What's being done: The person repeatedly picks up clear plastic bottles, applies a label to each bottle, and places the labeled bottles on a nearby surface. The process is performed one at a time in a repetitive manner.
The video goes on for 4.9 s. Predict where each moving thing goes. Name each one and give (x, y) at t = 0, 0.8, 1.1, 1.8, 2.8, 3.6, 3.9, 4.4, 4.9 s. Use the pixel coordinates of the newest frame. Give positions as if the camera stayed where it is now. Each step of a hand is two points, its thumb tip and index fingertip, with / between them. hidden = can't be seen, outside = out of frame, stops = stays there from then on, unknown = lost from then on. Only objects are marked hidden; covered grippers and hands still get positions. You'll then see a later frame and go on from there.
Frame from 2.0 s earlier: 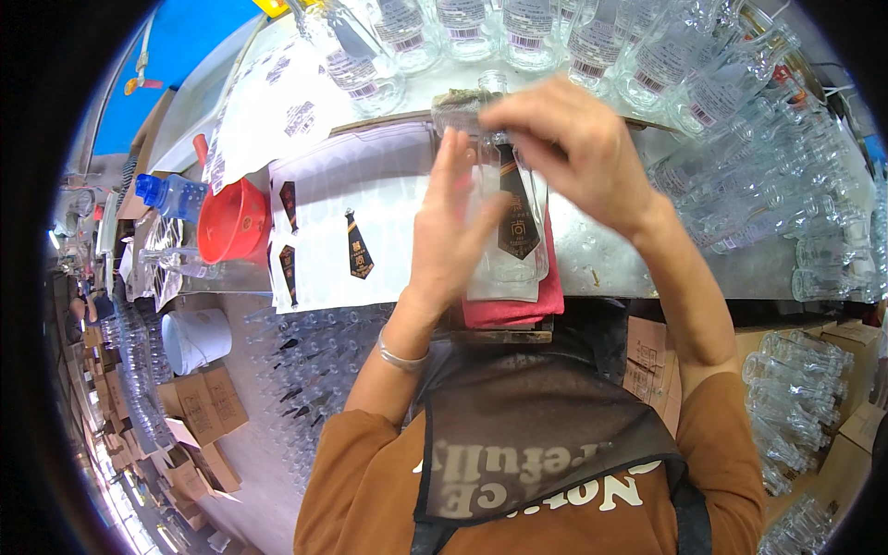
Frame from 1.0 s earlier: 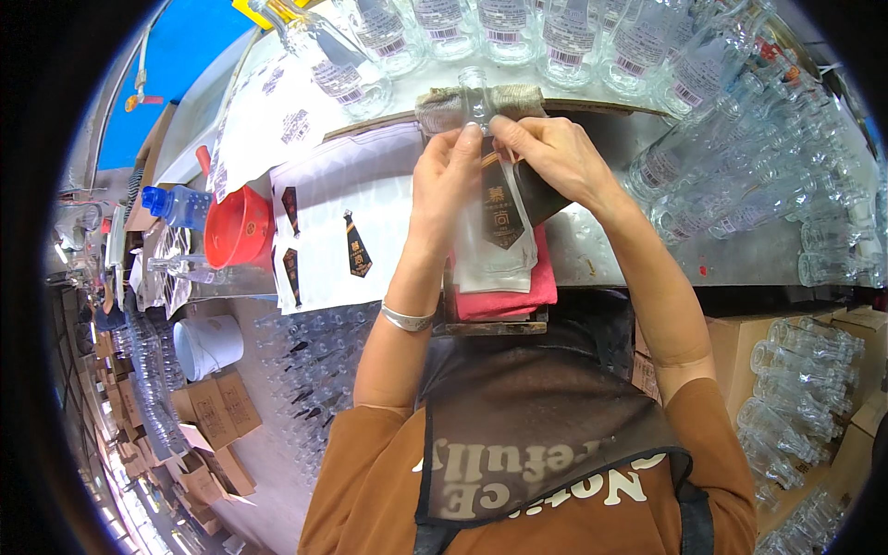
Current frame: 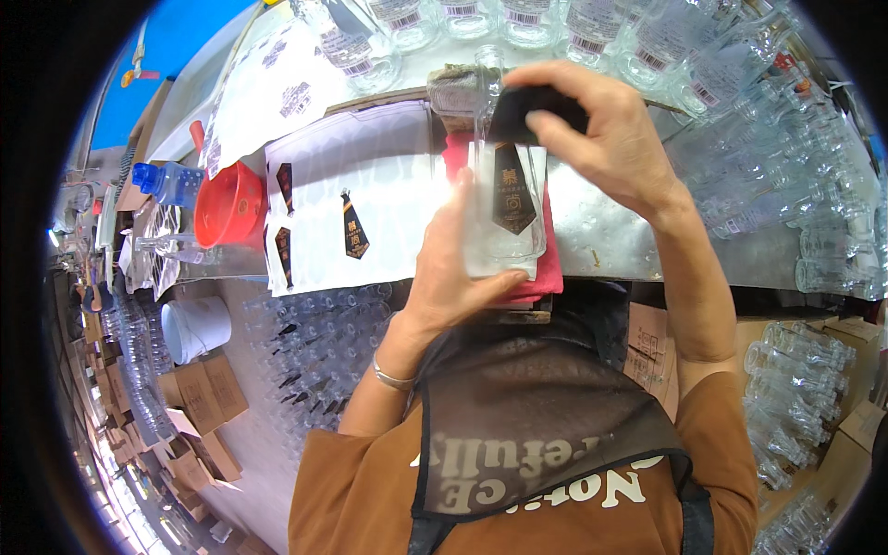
black scraper card: (530, 114) (515, 178) (566, 296) (557, 220) hidden (508, 146) (549, 57) (582, 156) (557, 141)
left hand: (514, 263)/(459, 165) (508, 261)/(450, 169) (502, 260)/(452, 171) (521, 263)/(458, 175) (502, 208)/(468, 158) (525, 234)/(469, 158) (520, 231)/(463, 152) (510, 168)/(497, 107) (507, 176)/(476, 105)
right hand: (539, 106)/(517, 74) (533, 189)/(514, 164) (564, 266)/(542, 255) (572, 219)/(549, 193) (529, 209)/(532, 192) (526, 147)/(503, 115) (547, 66)/(542, 35) (593, 141)/(588, 116) (565, 126)/(560, 99)

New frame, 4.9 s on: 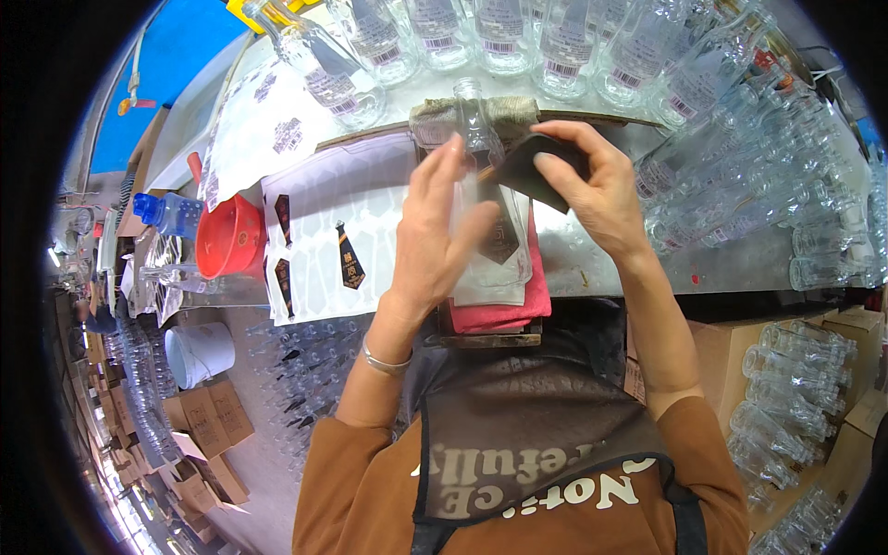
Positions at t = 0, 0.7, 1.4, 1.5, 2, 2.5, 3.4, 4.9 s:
clear bottle with black tie label: (488, 197) (490, 200) (487, 199) (497, 193) (501, 181) (498, 190) (490, 189) (488, 188)
black scraper card: (538, 169) (495, 139) (560, 256) (565, 269) hidden hidden hidden (561, 286)
clear barcode label: (287, 135) (287, 135) (287, 135) (287, 135) (287, 135) (287, 135) (289, 159) (490, 209)
left hand: (491, 207)/(458, 139) (480, 230)/(428, 159) (511, 278)/(440, 189) (521, 282)/(446, 185) (395, 203)/(337, 156) (296, 169)/(295, 159) (293, 167)/(294, 164) (475, 221)/(469, 170)
right hand: (544, 155)/(539, 128) (488, 147)/(470, 124) (561, 228)/(540, 233) (551, 199)/(520, 221) (557, 240)/(560, 215) (540, 277)/(544, 218) (518, 274)/(529, 219) (511, 214)/(513, 191)

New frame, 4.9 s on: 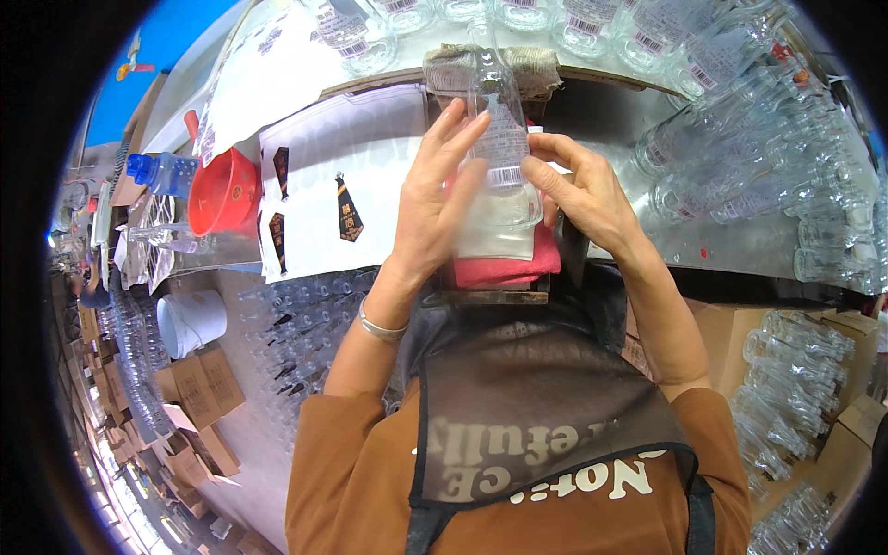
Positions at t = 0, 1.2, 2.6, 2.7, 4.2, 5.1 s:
clear bottle with black tie label: (499, 139) (502, 140) (499, 136) (501, 140) (660, 235) (835, 199)
black scraper card: (572, 243) (577, 156) (510, 172) (508, 173) hidden (839, 209)
left hand: (486, 168)/(483, 115) (497, 178)/(492, 123) (515, 237)/(452, 141) (514, 237)/(455, 143) (599, 273)/(551, 122) (564, 218)/(567, 150)
right hand: (524, 163)/(525, 144) (583, 148)/(572, 126) (521, 174)/(516, 157) (526, 173)/(521, 154) (706, 240)/(720, 190) (864, 177)/(874, 178)

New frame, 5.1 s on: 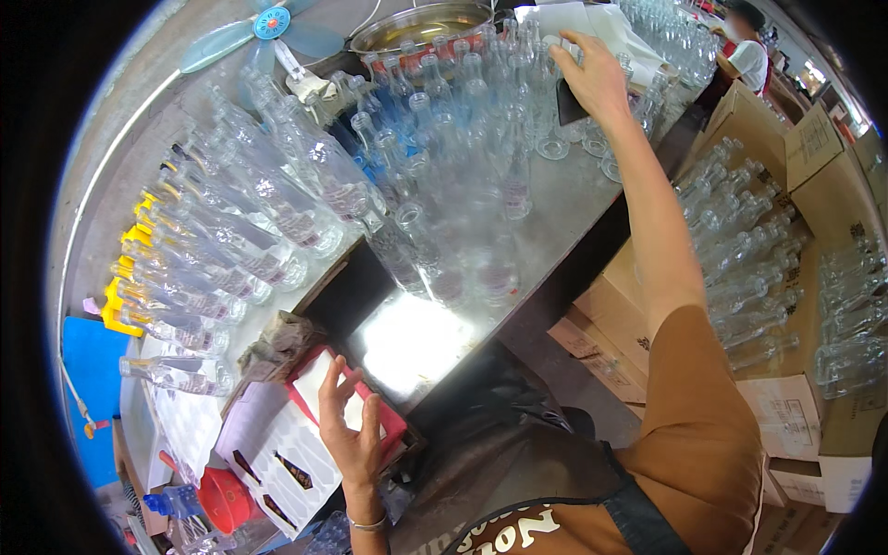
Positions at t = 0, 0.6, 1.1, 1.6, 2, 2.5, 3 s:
black scraper card: (570, 101) (611, 280) (390, 403) (407, 411) (411, 399) (412, 404) (425, 381)
plain clear bottle: hidden (555, 280) (326, 378) (324, 379) (328, 377) (331, 366) (332, 364)
black tie-shaped label: (296, 473) (296, 473) (296, 473) (296, 473) (296, 473) (296, 473) (315, 479)
left hand: (374, 395)/(336, 360) (387, 407)/(355, 370) (304, 400)/(299, 373) (311, 417)/(289, 396) (334, 412)/(295, 393) (340, 415)/(303, 404) (334, 493)/(321, 487)
right hand: (550, 49)/(563, 30) (550, 216)/(539, 200) (328, 381)/(315, 349) (352, 395)/(342, 374) (350, 381)/(342, 370) (355, 380)/(345, 365) (376, 354)/(370, 349)

